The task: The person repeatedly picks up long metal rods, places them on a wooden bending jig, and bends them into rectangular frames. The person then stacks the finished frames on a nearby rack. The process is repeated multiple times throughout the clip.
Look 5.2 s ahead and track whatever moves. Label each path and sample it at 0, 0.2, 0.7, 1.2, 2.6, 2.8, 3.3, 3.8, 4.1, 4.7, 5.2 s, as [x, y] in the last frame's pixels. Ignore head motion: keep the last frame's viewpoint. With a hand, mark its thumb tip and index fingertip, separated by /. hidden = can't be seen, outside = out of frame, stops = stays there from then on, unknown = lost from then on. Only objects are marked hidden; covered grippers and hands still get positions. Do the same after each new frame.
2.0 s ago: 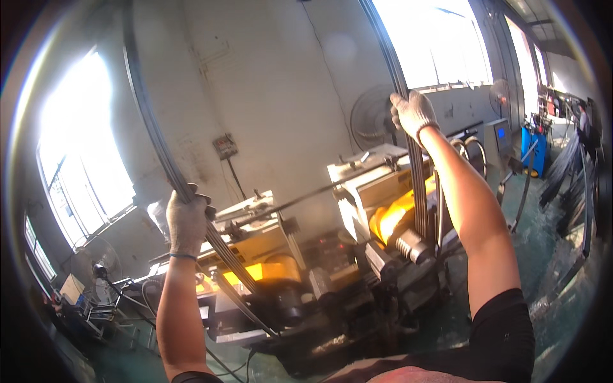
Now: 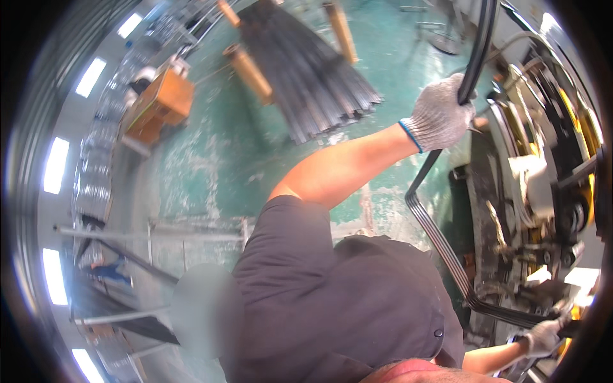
bundle of black U-shaped metal rods: [443, 249] [382, 227] [264, 171] [201, 150] [189, 103] [189, 101] [191, 97] [182, 96] [183, 99] [181, 98] [189, 103]
left hand: [473, 104]/[469, 94] [339, 83]/[337, 78] [186, 130]/[185, 130] [139, 156]/[139, 157] [162, 111]/[163, 112] [166, 107]/[167, 109] [167, 113]/[168, 115] [158, 114]/[158, 117] stops

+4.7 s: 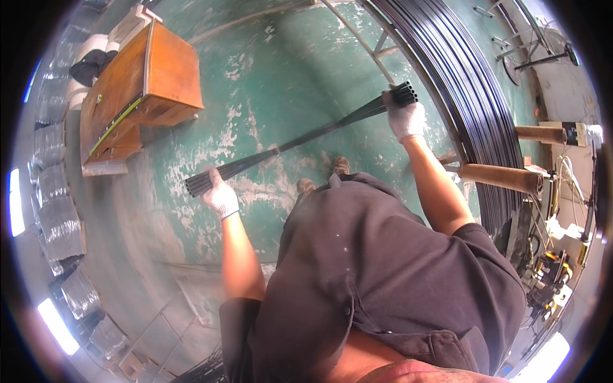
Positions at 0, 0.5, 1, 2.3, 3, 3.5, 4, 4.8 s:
bundle of black U-shaped metal rods: [308, 137] [307, 138] [307, 134] [324, 130] [297, 137] stops
left hand: [211, 167]/[209, 166] [213, 165]/[211, 166] [215, 172]/[213, 170] [221, 167]/[220, 163] [226, 171]/[223, 170] [224, 170]/[220, 169] [222, 164]/[219, 166] [217, 164]/[212, 164]
right hand: [386, 93]/[391, 88] [401, 60]/[400, 60] [386, 4]/[381, 3] [204, 167]/[203, 159] [368, 77]/[375, 70] [423, 138]/[415, 120] [397, 72]/[396, 76] [411, 99]/[399, 86]

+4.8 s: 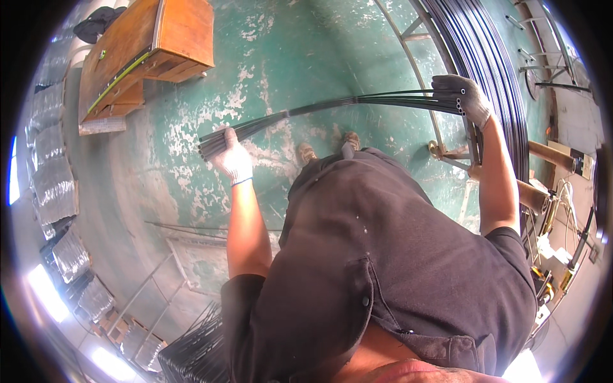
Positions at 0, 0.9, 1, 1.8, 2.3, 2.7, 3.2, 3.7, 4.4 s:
bundle of black U-shaped metal rods: [322, 105] [324, 108] [325, 109] [325, 109] [322, 113] [343, 107] [345, 108] [404, 101] [450, 66]
left hand: [229, 128]/[224, 128] [221, 107]/[218, 110] [221, 105]/[218, 108] [220, 110]/[218, 112] [218, 108]/[215, 110] [214, 111]/[210, 110] [220, 110]/[217, 113] [273, 39]/[267, 39] outside
right hand: [445, 94]/[434, 78] [420, 68]/[425, 62] [420, 68]/[425, 63] [422, 64]/[426, 65] [422, 63]/[426, 63] [418, 63]/[419, 66] [417, 66]/[420, 73] [472, 92]/[470, 101] [510, 147]/[506, 153]

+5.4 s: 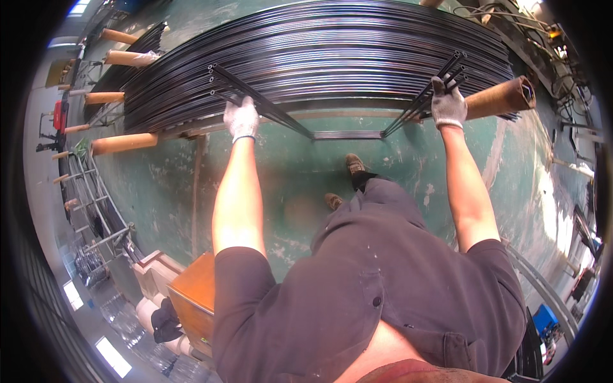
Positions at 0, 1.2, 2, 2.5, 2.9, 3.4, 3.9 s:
bundle of black U-shaped metal rods: [348, 135] [277, 247] [277, 247] hidden hidden hidden hidden
single black U-shaped metal rod: hidden [196, 302] [225, 259] [215, 266] [207, 291] [203, 293] [201, 292]
left hand: [246, 97]/[241, 96] [234, 256]/[237, 255] [199, 324]/[200, 322] [235, 315]/[235, 316] [234, 330]/[236, 332] [226, 310]/[226, 309] [225, 304]/[226, 305]
right hand: [433, 76]/[441, 76] [165, 84]/[173, 81] [202, 190]/[204, 190] [167, 236]/[171, 232] [169, 276]/[171, 270] [178, 280]/[177, 281] [176, 279]/[175, 279]

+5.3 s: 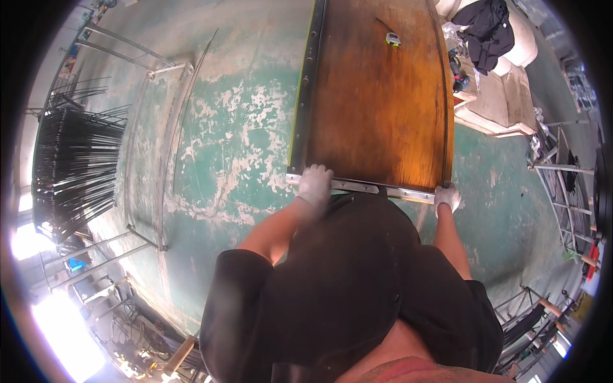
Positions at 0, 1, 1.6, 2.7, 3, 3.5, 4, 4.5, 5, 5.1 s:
single black U-shaped metal rod: [381, 186] [383, 185] [383, 184] [384, 185] [384, 185] [384, 185] [391, 188] [316, 179] [304, 207] [325, 190]
left hand: [331, 188]/[327, 178] [331, 189]/[327, 178] [330, 187]/[327, 178] [331, 187]/[329, 178] [331, 187]/[328, 179] [330, 187]/[327, 178] [368, 139]/[370, 143] [375, 66]/[382, 51] [256, 37]/outside [266, 67]/[302, 34]
right hand: [440, 189]/[446, 183] [440, 189]/[447, 183] [440, 188]/[446, 183] [442, 188]/[446, 184] [442, 188]/[447, 183] [441, 188]/[446, 183] [459, 175]/[464, 147] [343, 147]/[345, 143] [348, 156]/[349, 153] [394, 134]/[388, 131]

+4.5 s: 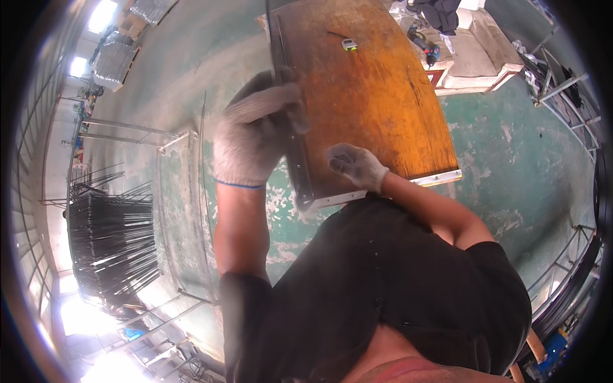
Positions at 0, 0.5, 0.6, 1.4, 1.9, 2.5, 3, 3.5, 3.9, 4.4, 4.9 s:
single black U-shaped metal rod: [305, 199] [312, 227] [328, 206] [388, 174] [386, 182] [386, 184] [385, 184] [386, 184] [387, 184] [382, 184] [441, 80]
left hand: [289, 91]/[296, 74] [177, 129]/[201, 76] [210, 133]/[228, 96] [335, 187]/[335, 183] [342, 202]/[337, 198] [345, 205]/[338, 196] [343, 204]/[341, 195] [345, 204]/[340, 194] [345, 202]/[339, 195] [343, 203]/[336, 195] [337, 199]/[334, 191]
right hand: [329, 163]/[332, 159] [349, 168]/[350, 166] [383, 132]/[378, 131] [444, 130]/[445, 126] [447, 162]/[450, 156] [449, 161]/[453, 156] [451, 160]/[454, 156] [450, 160]/[454, 156] [449, 161]/[453, 156] [445, 155]/[450, 151] [410, 251]/[393, 223]

